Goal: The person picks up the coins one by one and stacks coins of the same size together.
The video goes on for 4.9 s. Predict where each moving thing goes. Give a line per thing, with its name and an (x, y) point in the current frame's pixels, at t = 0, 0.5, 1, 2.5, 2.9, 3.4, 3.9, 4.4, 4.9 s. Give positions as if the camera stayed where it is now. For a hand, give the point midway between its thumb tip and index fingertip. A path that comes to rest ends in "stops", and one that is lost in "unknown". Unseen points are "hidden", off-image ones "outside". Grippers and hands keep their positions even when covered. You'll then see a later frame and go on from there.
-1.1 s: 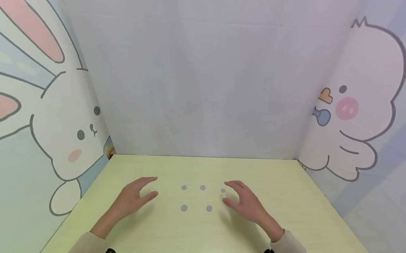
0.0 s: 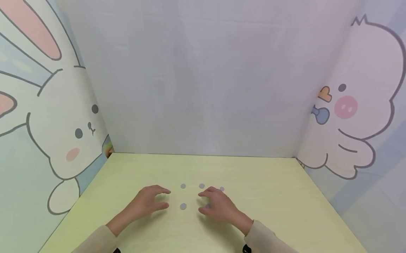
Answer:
large silver coin: (183, 207) (183, 207) (183, 207) (180, 208) (177, 209) (174, 210) (171, 211) (167, 211) (166, 211)
left hand: (167, 202) (171, 207) (175, 209) (177, 211) (175, 212) (171, 213) (168, 214) (165, 215) (163, 214)
right hand: (199, 206) (192, 210) (188, 210) (180, 211) (178, 212) (174, 214) (171, 214) (167, 215) (166, 214)

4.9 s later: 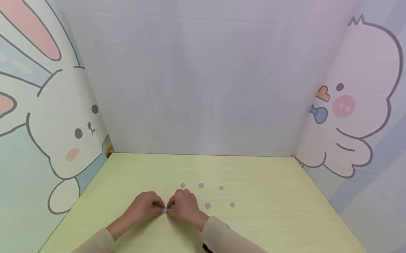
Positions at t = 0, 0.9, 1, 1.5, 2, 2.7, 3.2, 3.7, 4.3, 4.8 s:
right hand: (166, 213) (188, 195) (191, 192) (203, 186) (202, 187) stops

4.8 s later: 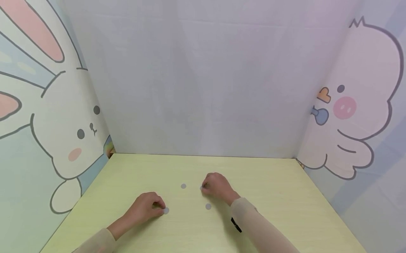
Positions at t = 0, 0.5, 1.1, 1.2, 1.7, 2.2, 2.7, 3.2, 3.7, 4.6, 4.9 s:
large silver coin: (202, 188) (200, 192) (191, 198) (189, 200) (181, 205) (175, 208) (169, 210) stops
right hand: (202, 191) (201, 194) (192, 201) (190, 202) (181, 207) (174, 211) (169, 212) stops

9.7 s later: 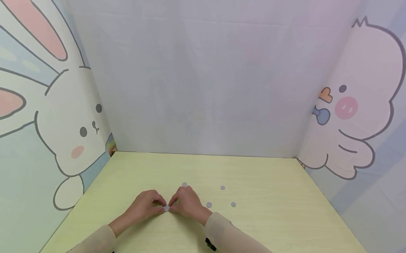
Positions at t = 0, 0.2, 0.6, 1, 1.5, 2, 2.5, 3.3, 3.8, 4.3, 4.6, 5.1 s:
medium silver coin: (185, 184) (185, 184) (185, 184) (185, 184) (185, 184) (185, 184) (185, 184) (185, 186) (186, 189) (187, 193) (189, 195) (190, 199)
right hand: (167, 212) (170, 211) (180, 200) (187, 192) (187, 188) (186, 187) (184, 187) (184, 189) (185, 192) (187, 196) (188, 198) (189, 202)

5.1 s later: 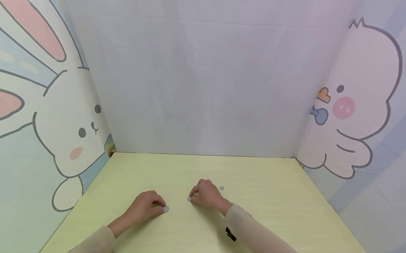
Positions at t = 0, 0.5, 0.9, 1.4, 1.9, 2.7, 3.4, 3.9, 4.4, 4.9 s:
medium silver coin: (189, 199) (191, 203) (192, 206) stops
left hand: (164, 213) (164, 213) (164, 213) (164, 213) (164, 212) (163, 212) (167, 210) (179, 211) (187, 212) (189, 211)
right hand: (189, 202) (191, 207) (192, 209) stops

